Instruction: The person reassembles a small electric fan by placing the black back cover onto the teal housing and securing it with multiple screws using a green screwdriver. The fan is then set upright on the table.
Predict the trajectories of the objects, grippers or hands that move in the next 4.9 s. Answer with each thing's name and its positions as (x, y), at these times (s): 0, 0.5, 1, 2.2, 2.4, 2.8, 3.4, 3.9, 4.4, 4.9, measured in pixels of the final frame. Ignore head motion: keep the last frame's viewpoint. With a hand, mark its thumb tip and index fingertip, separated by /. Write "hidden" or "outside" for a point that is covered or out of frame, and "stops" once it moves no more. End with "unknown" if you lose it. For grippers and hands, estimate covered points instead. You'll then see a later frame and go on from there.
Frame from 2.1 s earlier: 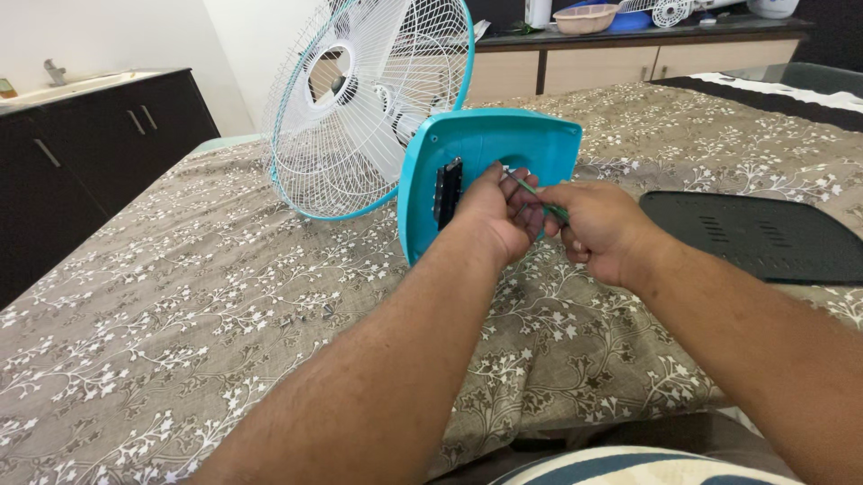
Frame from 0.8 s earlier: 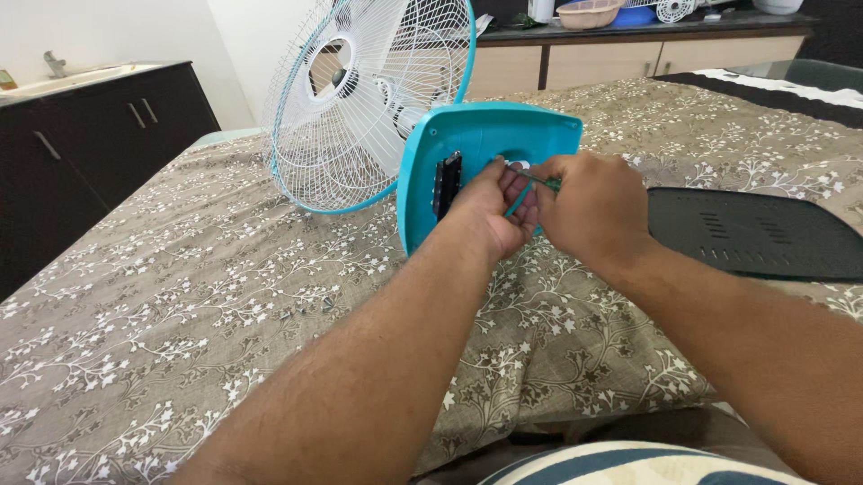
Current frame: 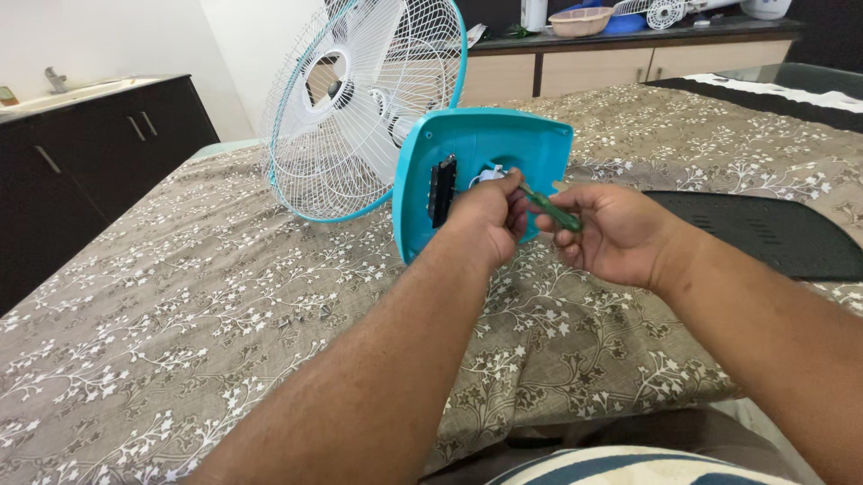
green screwdriver: (546, 206) (550, 200) (547, 194) (542, 184) (553, 189) (538, 191) (545, 202) (536, 191) (536, 196) (544, 188)
left hand: (517, 170)/(518, 178) (511, 167)/(520, 176) (520, 173)/(524, 177) (527, 171)/(534, 177) (523, 170)/(526, 177) (519, 176)/(524, 177) (520, 177)/(522, 180) (509, 191)/(500, 180) (502, 203)/(484, 159) (507, 215)/(492, 155)
right hand: (557, 196)/(546, 209) (549, 197)/(542, 192) (545, 179)/(550, 192) (550, 189)/(558, 189) (543, 204)/(554, 191) (537, 197)/(541, 193) (531, 220)/(543, 196) (539, 197)/(542, 199) (539, 187)/(534, 201) (542, 181)/(543, 189)

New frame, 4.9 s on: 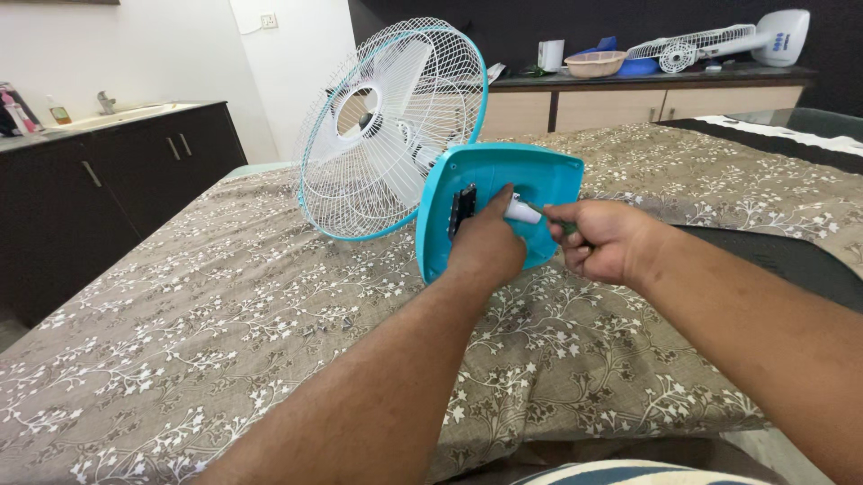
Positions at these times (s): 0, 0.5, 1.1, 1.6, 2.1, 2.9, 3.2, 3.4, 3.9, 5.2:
right hand: (551, 211)/(552, 219) (549, 210)/(550, 220) (539, 214)/(537, 228) (540, 211)/(534, 219) (545, 226)/(551, 229) (540, 228)/(550, 227) (540, 230)/(551, 229) (538, 229)/(550, 227) (538, 215)/(533, 227) (534, 215)/(529, 220)

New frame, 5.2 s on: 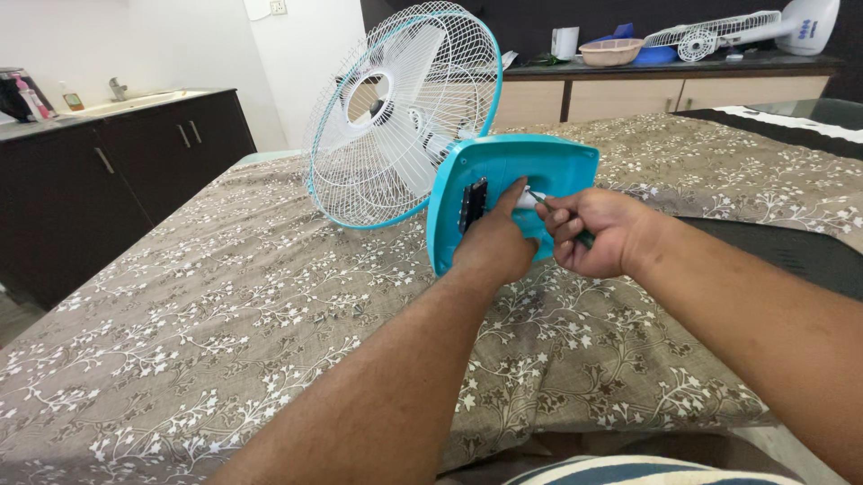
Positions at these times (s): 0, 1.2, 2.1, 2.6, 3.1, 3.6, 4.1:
green screwdriver: (558, 214) (561, 222) (540, 230) (552, 293) (329, 269) (287, 298) hidden
left hand: (535, 246)/(517, 176) (534, 246)/(519, 175) (536, 266)/(512, 200) (523, 302)/(525, 298) (309, 287)/(305, 282) (285, 319)/(272, 310) (347, 284)/(342, 286)
right hand: (548, 202)/(543, 207) (546, 198)/(537, 214) (541, 235)/(543, 250) (540, 302)/(544, 296) (542, 277)/(545, 292) (531, 296)/(542, 295) (534, 301)/(546, 297)

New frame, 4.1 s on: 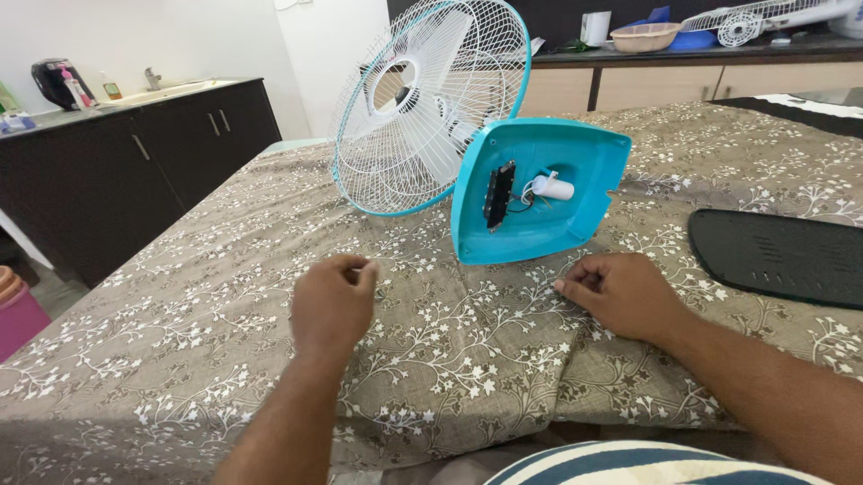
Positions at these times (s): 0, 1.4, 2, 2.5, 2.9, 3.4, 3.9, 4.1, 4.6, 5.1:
black vented cover plate: (792, 257) (792, 257) (792, 257) (792, 257) (792, 257) (792, 257) (815, 254) (795, 260) (763, 258) (747, 261)
left hand: (373, 268)/(368, 271) (470, 253)/(475, 250) (485, 262)/(494, 264) (464, 261)/(471, 254) (470, 259)/(473, 250) (548, 258)/(548, 268) (610, 268)/(603, 256) (603, 277)/(597, 269) (582, 270)/(587, 274) (582, 268)/(586, 273)
right hand: (559, 291)/(571, 287) (560, 292)/(574, 291) (560, 292)/(574, 289) (561, 292)/(574, 292) (560, 292)/(573, 291) (629, 250)/(645, 236) (695, 270)/(709, 261) (661, 277)/(683, 276) (645, 293)/(663, 280) (633, 276)/(640, 274)

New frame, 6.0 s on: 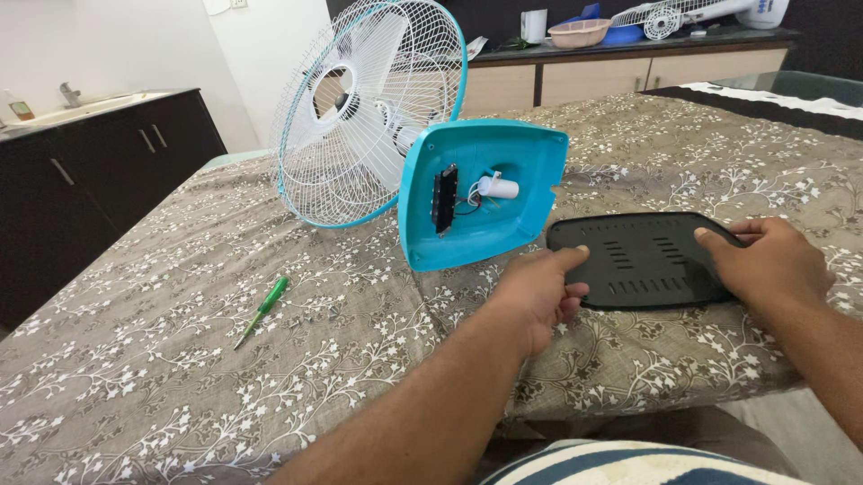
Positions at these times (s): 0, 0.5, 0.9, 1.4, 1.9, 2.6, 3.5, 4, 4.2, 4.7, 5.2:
black vented cover plate: (650, 260) (651, 258) (651, 229) (571, 222) (493, 204) (489, 204) (486, 198) (488, 199) (486, 200) (491, 197) (490, 195)
left hand: (579, 253)/(565, 258) (579, 248)/(575, 276) (528, 242)/(541, 250) (479, 234)/(474, 251) (438, 251)/(408, 253) (416, 246)/(407, 243) (415, 254)/(394, 235) (421, 253)/(392, 218) (423, 250)/(391, 216) (455, 146)/(419, 129) (448, 126)/(437, 142)
right hand: (702, 239)/(738, 240) (731, 220)/(741, 236) (782, 194)/(704, 193) (634, 204)/(620, 211) (548, 232)/(569, 191) (526, 249)/(547, 198) (518, 262)/(561, 202) (536, 234)/(553, 207) (557, 191)/(563, 191) (571, 135)/(546, 149) (569, 128)/(533, 141)

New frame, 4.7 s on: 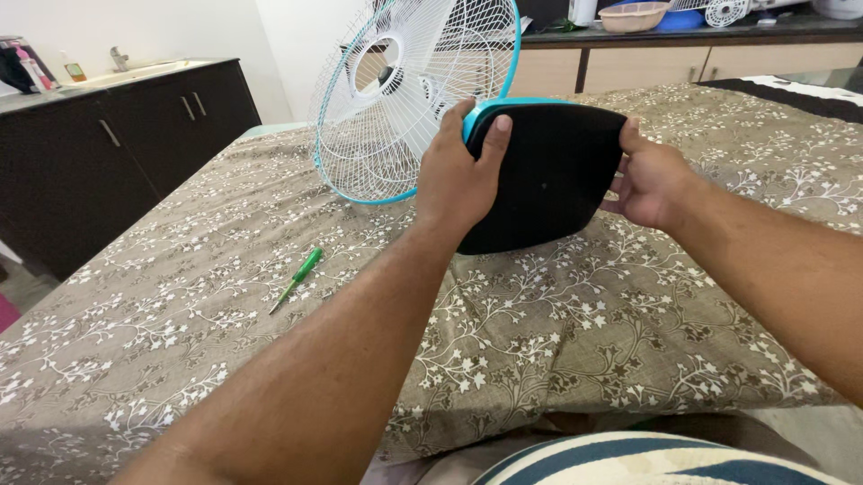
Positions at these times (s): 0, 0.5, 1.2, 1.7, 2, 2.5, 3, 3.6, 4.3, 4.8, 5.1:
left hand: (506, 122)/(466, 104) (500, 99)/(484, 118) (509, 168)/(455, 114) (486, 270)/(431, 173) (487, 264)/(439, 194) (490, 252)/(437, 209) (505, 162)/(455, 120) (508, 139)/(474, 134) (490, 234)/(459, 221) (488, 240)/(454, 215) (408, 254)/(401, 223)
right hand: (626, 118)/(596, 132) (625, 110)/(583, 123) (586, 164)/(582, 151) (573, 237)/(579, 196) (570, 236)/(587, 196) (573, 231)/(587, 205) (618, 122)/(593, 122) (592, 131)/(584, 122) (580, 219)/(575, 204) (576, 219)/(578, 212) (577, 216)/(617, 195)

